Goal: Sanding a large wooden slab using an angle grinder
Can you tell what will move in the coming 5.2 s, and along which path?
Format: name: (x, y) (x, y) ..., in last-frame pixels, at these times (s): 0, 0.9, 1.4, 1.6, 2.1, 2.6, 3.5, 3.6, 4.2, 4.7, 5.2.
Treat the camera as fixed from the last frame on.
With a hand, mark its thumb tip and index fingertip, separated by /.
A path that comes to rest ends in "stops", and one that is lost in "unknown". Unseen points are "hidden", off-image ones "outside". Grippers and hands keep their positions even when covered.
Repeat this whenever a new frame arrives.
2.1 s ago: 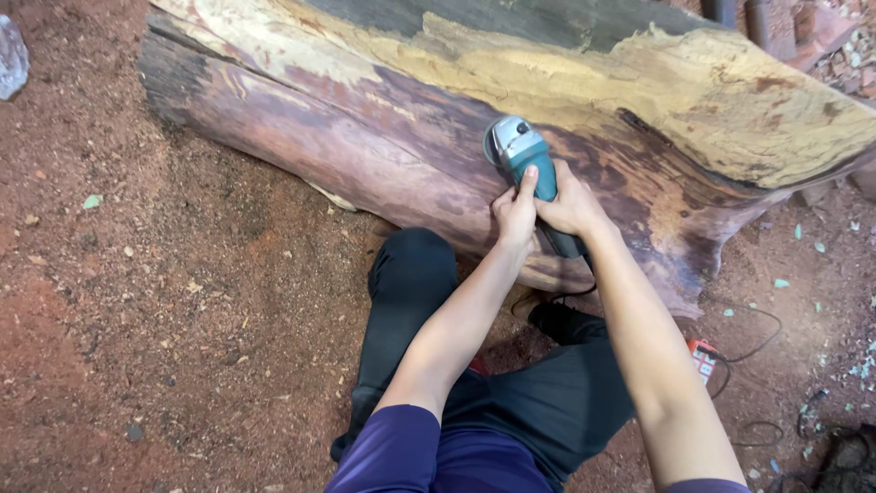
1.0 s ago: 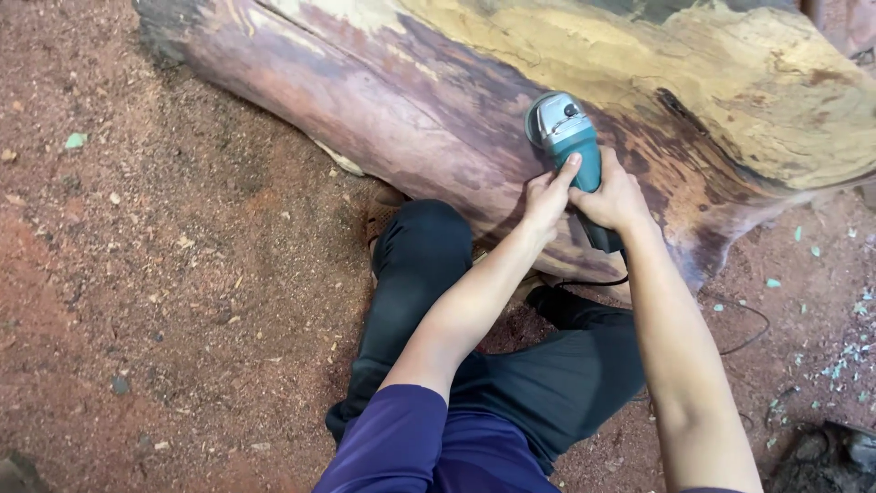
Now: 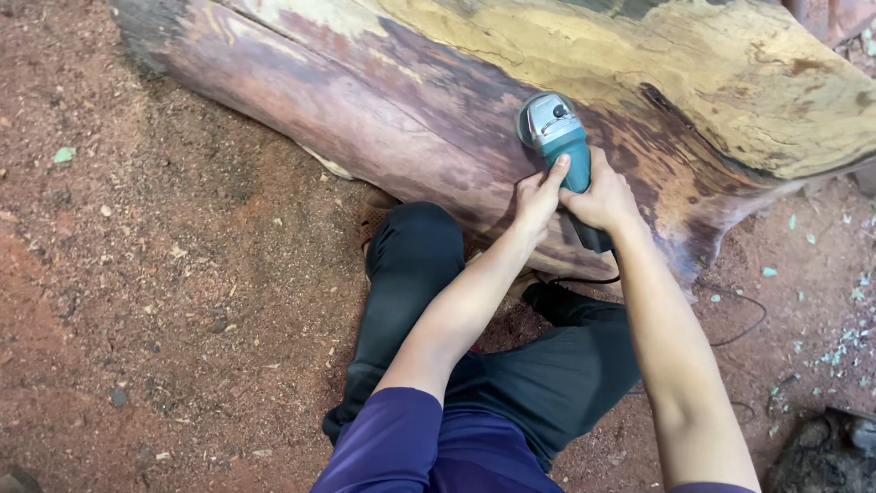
teal angle grinder: (567, 157) (563, 156) (603, 183) (579, 161) (603, 184) (550, 140) (595, 178) (603, 185) (606, 185) (584, 164) (616, 195)
left hand: (573, 156)/(568, 170) (562, 157)/(565, 164) (598, 184)/(601, 194) (572, 163)/(581, 169) (594, 190)/(592, 197) (543, 143)/(552, 152) (596, 185)/(593, 188) (604, 191)/(601, 195) (612, 191)/(604, 197) (579, 169)/(583, 175) (622, 198)/(614, 204)
right hand: (557, 190)/(581, 150) (554, 193)/(580, 149) (599, 213)/(627, 175) (580, 198)/(605, 153) (606, 218)/(634, 180) (556, 177)/(581, 144) (597, 211)/(622, 198) (602, 217)/(628, 208) (609, 219)/(635, 204) (593, 199)/(619, 179) (610, 230)/(639, 217)

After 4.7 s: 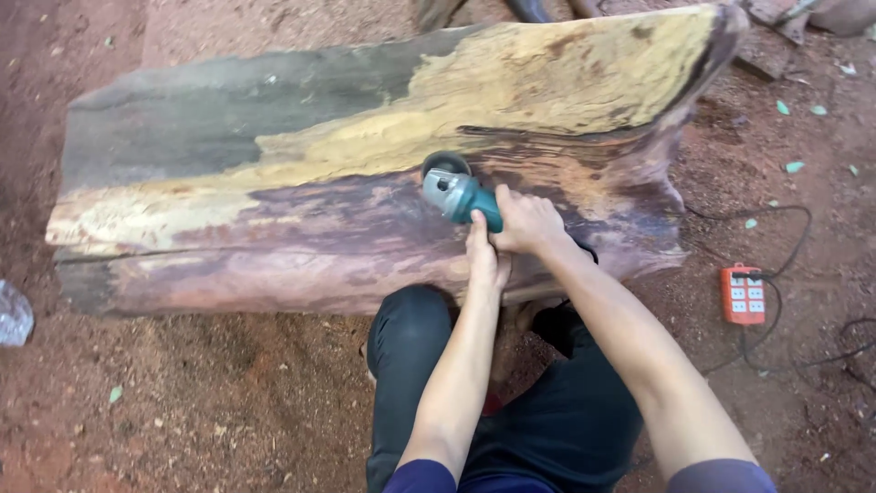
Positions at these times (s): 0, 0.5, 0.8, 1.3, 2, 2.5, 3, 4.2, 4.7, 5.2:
teal angle grinder: (472, 204) (521, 212) (478, 203) (541, 218) (500, 214) (461, 211) (500, 217) (507, 220) (497, 221) (499, 221)
left hand: (477, 208)/(490, 207) (528, 211)/(532, 216) (476, 206)/(491, 203) (548, 216)/(546, 223) (509, 214)/(518, 221) (472, 206)/(484, 214) (515, 210)/(524, 222) (511, 209)/(518, 226) stops
right hand: (486, 234)/(503, 204) (527, 247)/(553, 219) (487, 236)/(504, 205) (543, 249)/(561, 227) (505, 246)/(513, 198) (466, 241)/(472, 190) (493, 242)/(508, 197) (490, 231)/(514, 206) (487, 233)/(499, 192) (487, 235)/(498, 193)

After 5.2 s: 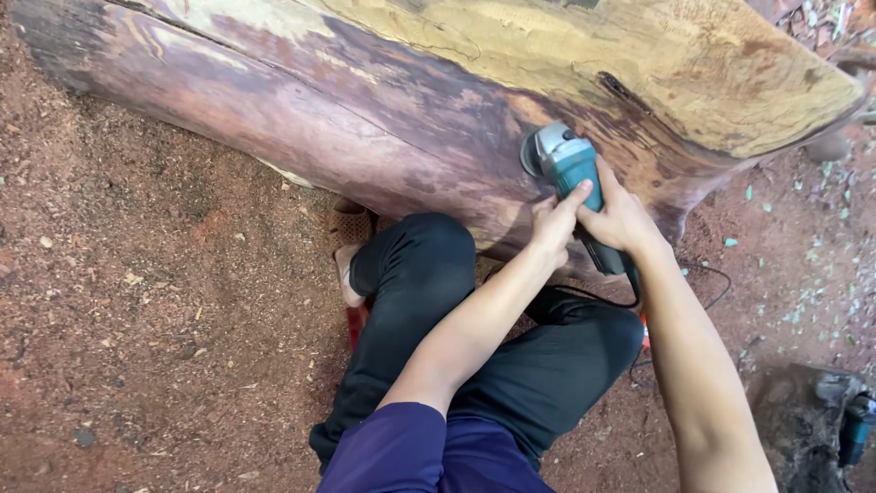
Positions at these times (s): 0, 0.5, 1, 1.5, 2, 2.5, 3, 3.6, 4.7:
teal angle grinder: (578, 185) (586, 184) (573, 186) (571, 175) (574, 178) (574, 176) (562, 166) (596, 192) (599, 201)
left hand: (593, 180)/(580, 190) (600, 184)/(589, 192) (591, 179)/(569, 191) (585, 170)/(579, 186) (587, 170)/(584, 188) (588, 168)/(586, 187) (574, 158)/(571, 179) (609, 188)/(601, 206) (613, 200)/(605, 216)
right hand: (575, 193)/(593, 157) (582, 206)/(608, 159) (571, 207)/(591, 154) (567, 195)/(588, 146) (570, 190)/(590, 149) (571, 180)/(591, 146) (560, 185)/(580, 136) (590, 207)/(614, 165) (595, 219)/(620, 177)

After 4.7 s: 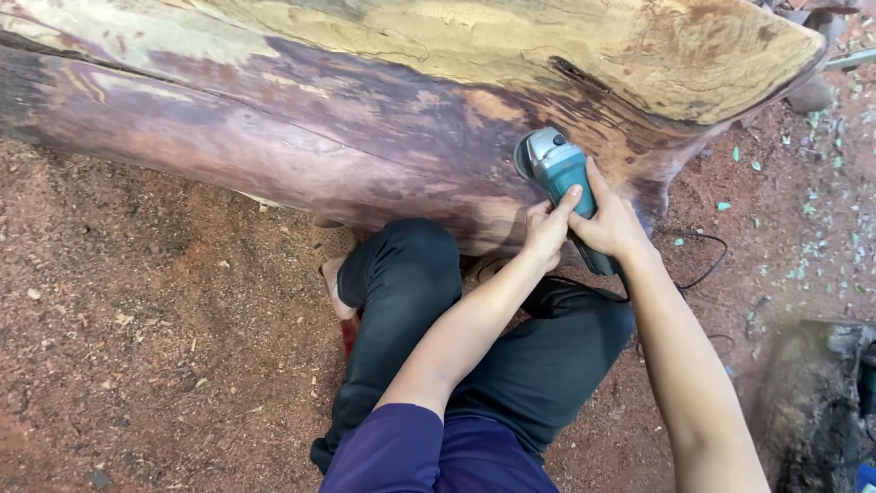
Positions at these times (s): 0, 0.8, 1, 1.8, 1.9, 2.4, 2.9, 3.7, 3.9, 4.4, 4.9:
teal angle grinder: (568, 186) (560, 180) (542, 163) (523, 149) (516, 143) (587, 194) (519, 155) (542, 165) (567, 180) (530, 162) (547, 170)
left hand: (582, 183)/(578, 200) (574, 185)/(571, 196) (552, 168)/(556, 173) (538, 161)/(534, 168) (526, 150)/(531, 157) (593, 207)/(593, 211) (523, 158)/(531, 163) (543, 175)/(544, 181) (569, 193)/(567, 197) (525, 172)/(531, 173) (554, 180)/(545, 185)
right hand: (563, 206)/(585, 159) (562, 215)/(586, 165) (547, 203)/(566, 146) (525, 195)/(547, 135) (516, 187)/(536, 124) (582, 227)/(612, 183) (519, 197)/(544, 149) (540, 195)/(563, 180) (566, 201)/(585, 202) (528, 201)/(552, 176) (546, 198)/(565, 188)

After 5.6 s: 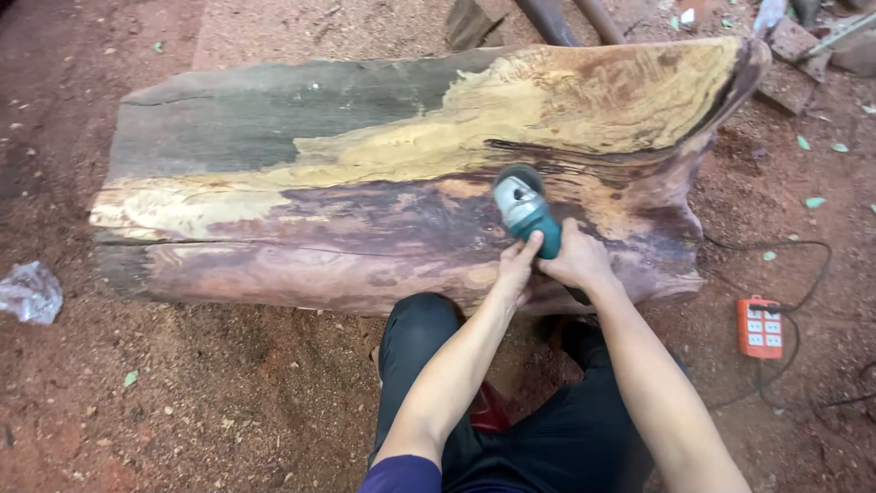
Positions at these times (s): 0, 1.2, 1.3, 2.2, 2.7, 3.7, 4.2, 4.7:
teal angle grinder: (535, 225) (551, 232) (536, 226) (552, 228) (549, 230) (553, 232) (580, 241) (554, 223)
left hand: (539, 230)/(540, 238) (560, 235)/(560, 240) (543, 232)/(544, 235) (561, 233)/(561, 240) (564, 234)/(563, 243) (560, 236)/(556, 237) (586, 244)/(582, 245) (558, 230)/(559, 234)
right hand: (531, 260)/(563, 238) (552, 258)/(576, 248) (540, 257)/(562, 241) (551, 246)/(578, 243) (549, 253)/(572, 243) (554, 264)/(578, 247) (582, 272)/(606, 259) (560, 260)/(579, 240)

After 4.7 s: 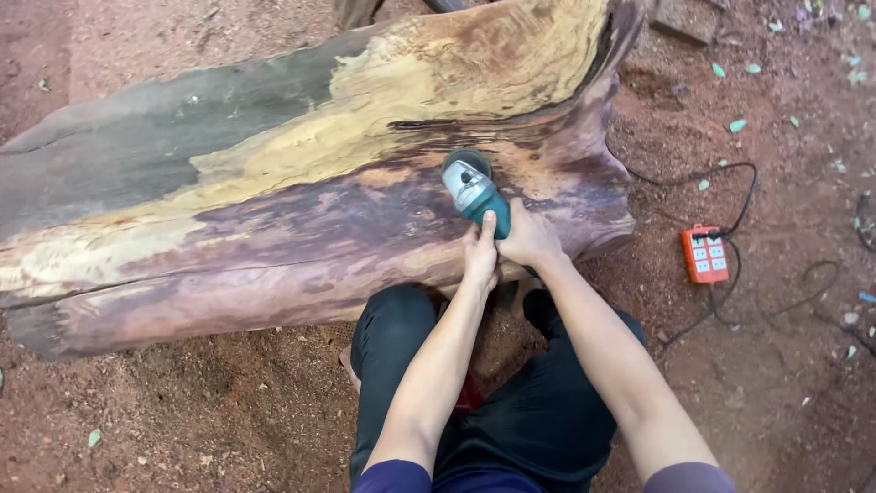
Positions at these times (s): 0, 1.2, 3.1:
teal angle grinder: (483, 203) (545, 242) (534, 249)
left hand: (490, 209)/(494, 212) (404, 379)/(406, 374) outside
right hand: (492, 240)/(509, 215) (531, 258)/(530, 230) (572, 247)/(520, 221)

